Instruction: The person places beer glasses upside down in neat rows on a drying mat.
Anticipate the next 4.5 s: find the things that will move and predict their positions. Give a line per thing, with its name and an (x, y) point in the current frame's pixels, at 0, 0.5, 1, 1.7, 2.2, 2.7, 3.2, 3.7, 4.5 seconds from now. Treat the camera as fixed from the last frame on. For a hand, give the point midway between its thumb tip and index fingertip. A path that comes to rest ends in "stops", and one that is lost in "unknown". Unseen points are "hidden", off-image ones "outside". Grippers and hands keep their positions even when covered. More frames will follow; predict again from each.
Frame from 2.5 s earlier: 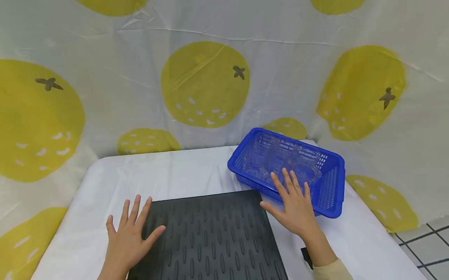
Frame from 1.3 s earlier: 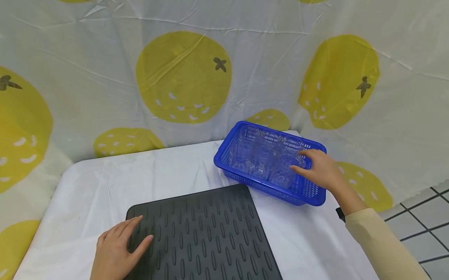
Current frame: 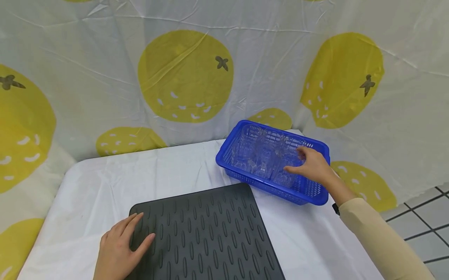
clear glass beer mug: (288, 167) (297, 167) (302, 160) (287, 163) (268, 171) (243, 181) (219, 189) (201, 199) (201, 206)
left hand: (151, 228) (151, 227) (152, 227) (151, 228) (164, 222) (173, 220) (183, 221) (192, 215) (194, 217)
right hand: (297, 160) (306, 156) (313, 149) (301, 150) (281, 156) (259, 166) (237, 175) (219, 184) (222, 187)

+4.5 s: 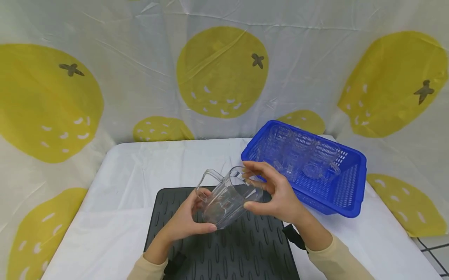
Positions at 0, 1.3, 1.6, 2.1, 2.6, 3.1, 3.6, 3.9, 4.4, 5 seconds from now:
clear glass beer mug: (229, 198) (198, 194) (188, 194) (174, 198) (172, 195) stops
left hand: (216, 209) (182, 184) (183, 185) (177, 188) (176, 186) (176, 185) (176, 185) (174, 183) (172, 184) (158, 187)
right hand: (248, 183) (221, 202) (225, 203) (248, 193) (264, 183) (267, 182) (268, 182) (272, 184) (292, 178) (317, 161)

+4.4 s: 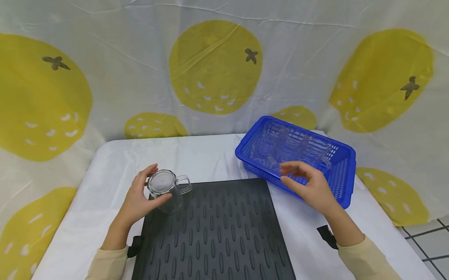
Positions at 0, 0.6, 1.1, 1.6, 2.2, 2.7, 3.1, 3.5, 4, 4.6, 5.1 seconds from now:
clear glass beer mug: (312, 157) (312, 157) (312, 157) (312, 157) (312, 157) (311, 154) (312, 153) (316, 151) (321, 143) (325, 141) (311, 142)
left hand: (167, 181) (152, 185) (152, 193) (152, 194) (154, 194) (155, 194) (156, 196) (159, 200) (166, 205) (175, 207) (184, 206)
right hand: (287, 173) (310, 156) (320, 139) (327, 134) (324, 138) (322, 141) (323, 142) (327, 138) (330, 128) (335, 122) (324, 122)

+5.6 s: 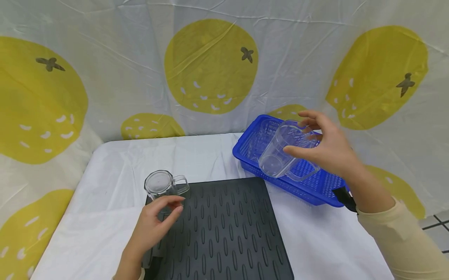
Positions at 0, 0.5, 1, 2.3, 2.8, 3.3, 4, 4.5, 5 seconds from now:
clear glass beer mug: (285, 150) (267, 159) (253, 168) (232, 190) (229, 191) (216, 193) (215, 197) (209, 193) (211, 190)
left hand: (186, 206) (191, 207) (201, 205) (221, 206) (213, 206) (192, 194) (205, 190) (213, 187) (216, 186)
right hand: (297, 131) (281, 142) (267, 152) (247, 177) (249, 178) (245, 188) (231, 202) (240, 194) (241, 192)

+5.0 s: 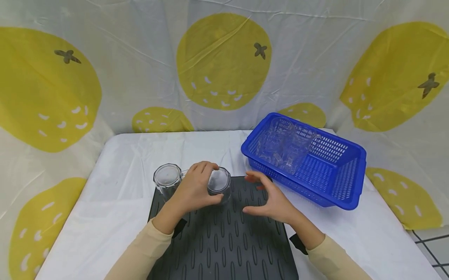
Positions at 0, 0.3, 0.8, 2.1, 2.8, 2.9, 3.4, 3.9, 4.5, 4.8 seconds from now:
left hand: (224, 182) (225, 181) (223, 176) (221, 186) (217, 201) (217, 202) (218, 209) (218, 210) unknown
right hand: (250, 190) (251, 190) (253, 191) (292, 161) (309, 137) (309, 137) (308, 139) (301, 142) (299, 142) (304, 140)

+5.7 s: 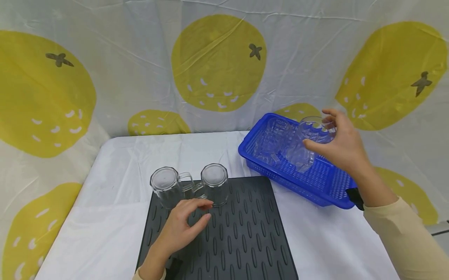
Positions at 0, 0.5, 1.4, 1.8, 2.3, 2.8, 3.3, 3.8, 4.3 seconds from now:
clear glass beer mug: (307, 141) (299, 149) (271, 174) (256, 186) (257, 190) (246, 191) (245, 193) (251, 193) (255, 194)
left hand: (215, 212) (216, 212) (237, 207) (238, 200) (240, 204) (225, 195) (233, 186) (252, 187) (263, 188)
right hand: (319, 127) (309, 134) (285, 163) (274, 176) (277, 177) (282, 181) (264, 198) (268, 199) (292, 180)

